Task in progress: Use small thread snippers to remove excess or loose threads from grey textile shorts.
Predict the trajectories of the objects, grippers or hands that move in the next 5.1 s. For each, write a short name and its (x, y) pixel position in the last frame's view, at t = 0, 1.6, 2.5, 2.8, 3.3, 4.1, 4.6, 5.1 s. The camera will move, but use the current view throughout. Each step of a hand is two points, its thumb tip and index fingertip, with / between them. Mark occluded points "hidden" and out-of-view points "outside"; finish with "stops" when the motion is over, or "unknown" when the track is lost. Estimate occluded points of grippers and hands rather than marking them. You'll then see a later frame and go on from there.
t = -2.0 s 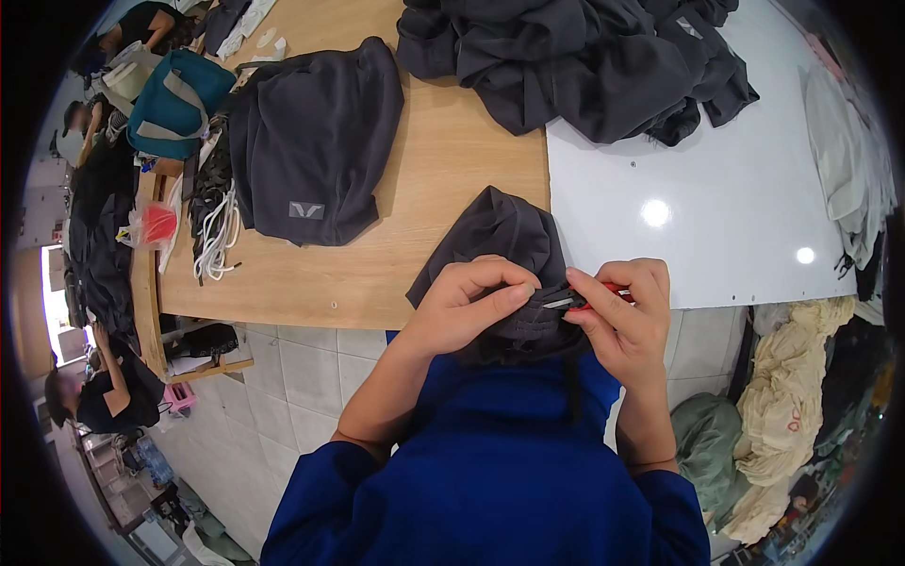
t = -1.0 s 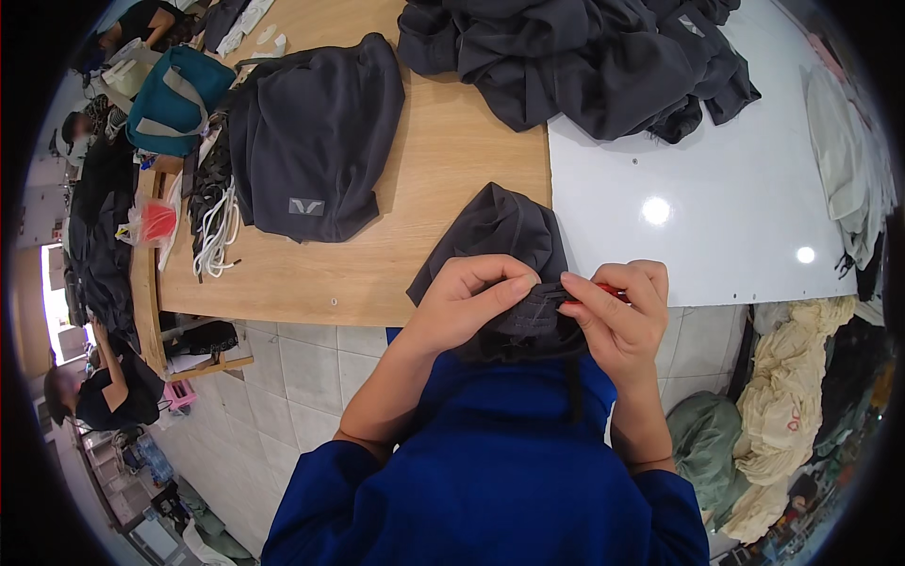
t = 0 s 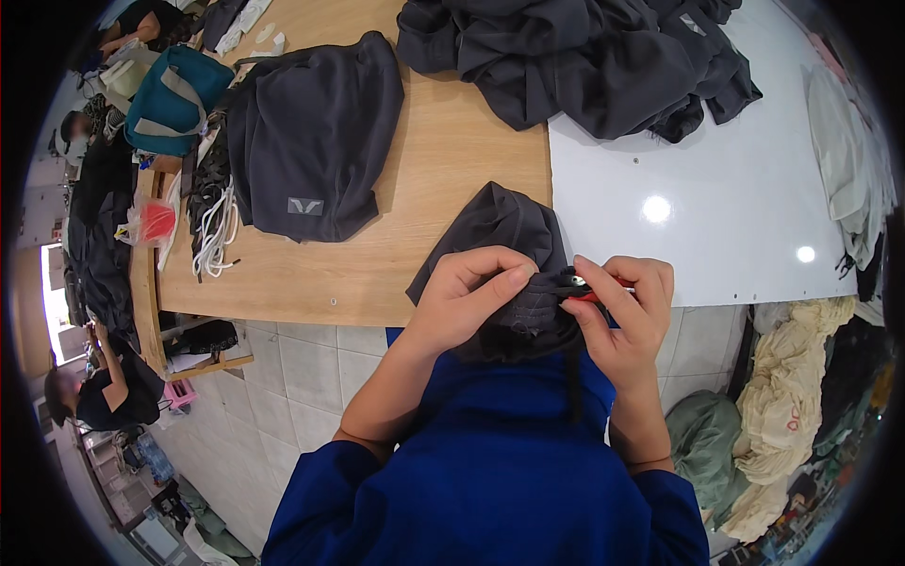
grey shorts: (515, 246) (512, 246) (507, 270) (508, 269) (503, 268) (515, 259) (533, 283) (535, 220)
red thread snippers: (585, 290) (578, 295) (578, 302) (594, 262) (602, 281) (683, 252) stops
left hand: (521, 274)/(534, 279) (523, 270)/(538, 275) (476, 219)/(482, 189) (442, 200)/(451, 169) (455, 223)/(466, 184) (399, 216)/(426, 194) (318, 253)/(348, 262) (319, 176)/(371, 132)
right hand: (565, 303)/(579, 265) (558, 311)/(572, 276) (527, 324)/(567, 280) (568, 261)/(573, 251) (566, 280)/(574, 262) (663, 237)/(644, 222) (750, 248)/(743, 238) (712, 212)/(692, 185)

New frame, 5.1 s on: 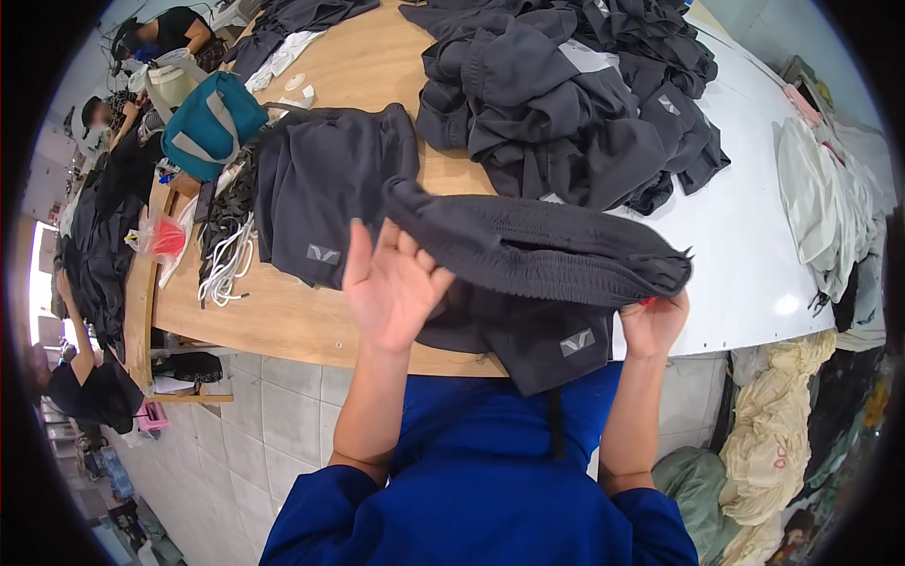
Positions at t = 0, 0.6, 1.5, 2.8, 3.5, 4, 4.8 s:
grey shorts: (530, 280) (524, 289) (518, 287) (515, 291) (513, 289) (513, 289) (505, 307)
red thread snippers: (651, 300) (625, 332) (569, 348) (548, 320) (557, 335) (544, 328) (609, 305)
left hand: (355, 228)/(405, 198) (439, 257)/(471, 228) (469, 267)/(467, 236) (485, 282)/(481, 249) (474, 280)/(474, 254) (474, 282)/(480, 259) (436, 350)/(446, 326)
right hand: (678, 270)/(659, 249) (602, 304)/(600, 287) (526, 380)/(551, 319) (548, 325)/(559, 302) (546, 340)/(558, 310) (541, 340)/(551, 314) (598, 302)/(584, 296)

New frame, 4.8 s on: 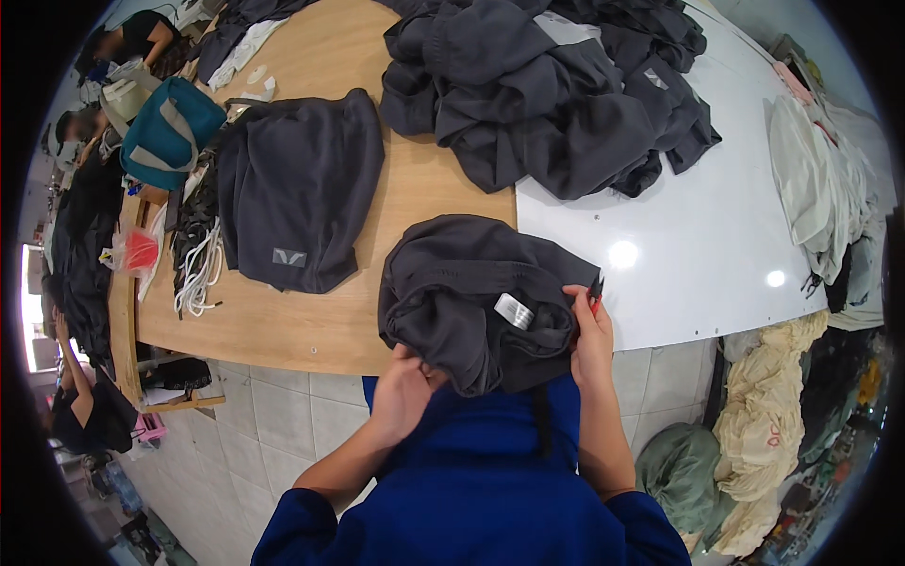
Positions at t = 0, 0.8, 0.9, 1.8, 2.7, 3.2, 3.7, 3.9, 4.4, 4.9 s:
grey shorts: (484, 303) (493, 292) (492, 291) (487, 293) (512, 296) (507, 289) stops
red thread snippers: (595, 296) (572, 312) (570, 329) (557, 358) (655, 290) (655, 305) (607, 347) (571, 368) (557, 369) (563, 370)
left hand: (413, 352)/(423, 325) (399, 271)/(418, 251) (421, 278)/(435, 252) (455, 322)/(455, 296) (425, 307)/(419, 267) (523, 359)/(534, 333) (529, 358)/(526, 351) (527, 360)/(521, 356) (523, 364)/(515, 351) (528, 363)/(523, 353)
right hand: (583, 293)/(568, 287) (559, 299)/(541, 302) (566, 299)/(546, 299) (541, 349)/(544, 352) (655, 301)/(623, 275) (649, 295)/(627, 277) (600, 355)/(612, 323) (564, 372)/(571, 353) stops

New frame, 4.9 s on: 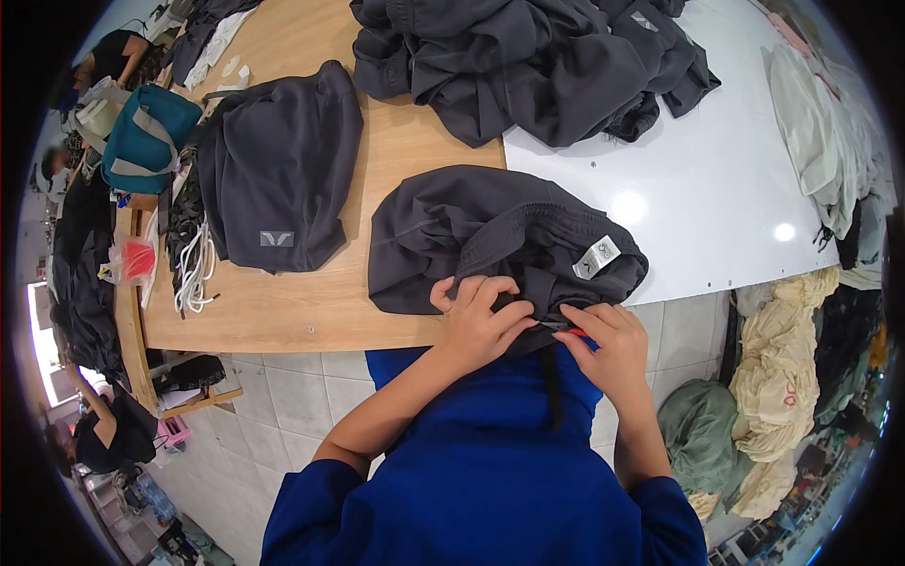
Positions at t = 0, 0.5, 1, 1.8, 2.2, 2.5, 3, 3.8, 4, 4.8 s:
grey shorts: (503, 250) (503, 251) (503, 251) (503, 252) (502, 255) (507, 253) (506, 254) (494, 235) (503, 239) (508, 241)
red thread snippers: (567, 330) (562, 333) (559, 338) (555, 340) (669, 272) (654, 267) (696, 260) (647, 245) (639, 235) (613, 239)
left hand: (530, 324)/(524, 313) (526, 326)/(520, 321) (522, 334)/(517, 331) (482, 316)/(477, 318) (235, 277)/(231, 267) (392, 302)/(398, 277) (432, 279)/(410, 273) (374, 215)/(366, 194) (413, 235)/(410, 211) (439, 258)/(441, 236)
right hand: (563, 335)/(568, 310) (560, 339)/(564, 314) (556, 347)/(559, 321) (552, 349)/(561, 329) (660, 276)/(660, 264) (649, 263)/(633, 256) (658, 256)/(674, 236) (635, 232)/(621, 226) (627, 226)/(613, 219) (594, 228)/(581, 219)

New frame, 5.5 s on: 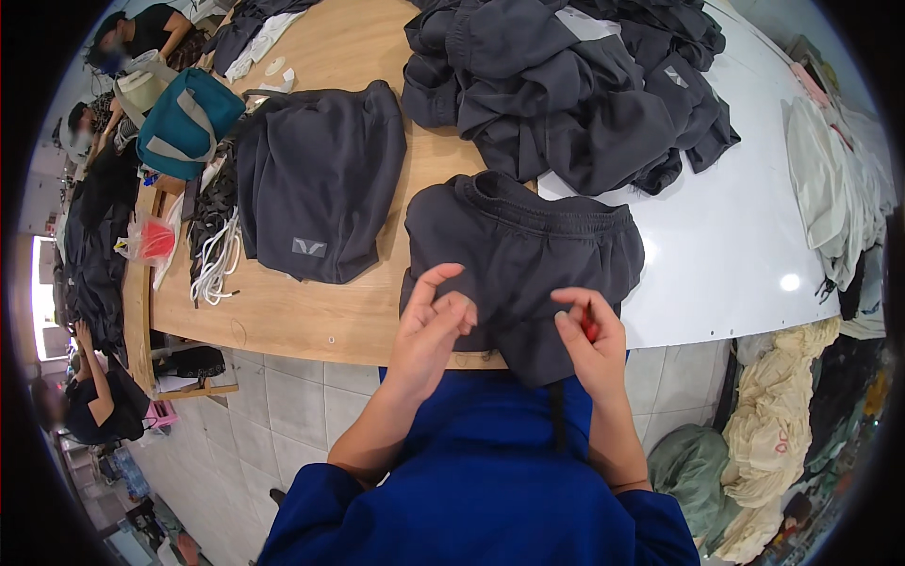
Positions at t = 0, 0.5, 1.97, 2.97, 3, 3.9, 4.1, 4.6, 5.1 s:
red thread snippers: (588, 327) (574, 365) (581, 389) (586, 406) (586, 406) (588, 411) (589, 417) (600, 384) (604, 388)
left hand: (459, 304)/(455, 266) (514, 343)/(518, 288) (524, 359)/(537, 310) (530, 371)/(546, 316) (530, 371)/(547, 316) (536, 378)/(539, 312) (537, 381)/(538, 311) (530, 372)/(569, 341) (522, 383)/(556, 335)
right hand: (557, 318)/(559, 292) (526, 351)/(527, 333) (529, 364)/(539, 348) (535, 374)/(545, 358) (535, 374)/(545, 358) (538, 376)/(541, 362) (538, 378)/(542, 364) (545, 381)/(543, 369) (542, 386)/(537, 371)

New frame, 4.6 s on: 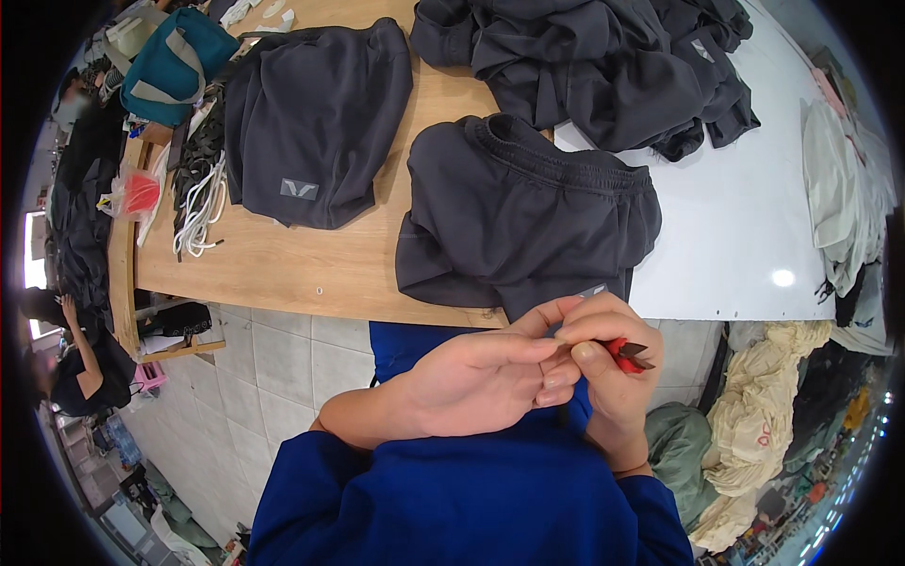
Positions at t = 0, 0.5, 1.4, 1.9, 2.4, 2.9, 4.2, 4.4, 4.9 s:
red thread snippers: (626, 355) (630, 360) (624, 379) (622, 382) (618, 382) (617, 384) (618, 384) (623, 386) (615, 380)
left hand: (551, 335)/(590, 304) (540, 348)/(575, 295) (544, 357)/(568, 287) (542, 368)/(564, 283) (548, 357)/(561, 281) (548, 357)/(560, 279) (546, 374)/(572, 282) stops
right hand: (565, 347)/(565, 333) (561, 352)/(557, 335) (559, 358)/(558, 349) (555, 370)/(556, 355) (549, 366)/(554, 351) (548, 363)/(556, 347) (547, 389)/(553, 365) (550, 394)/(553, 372) (543, 389)/(551, 362)

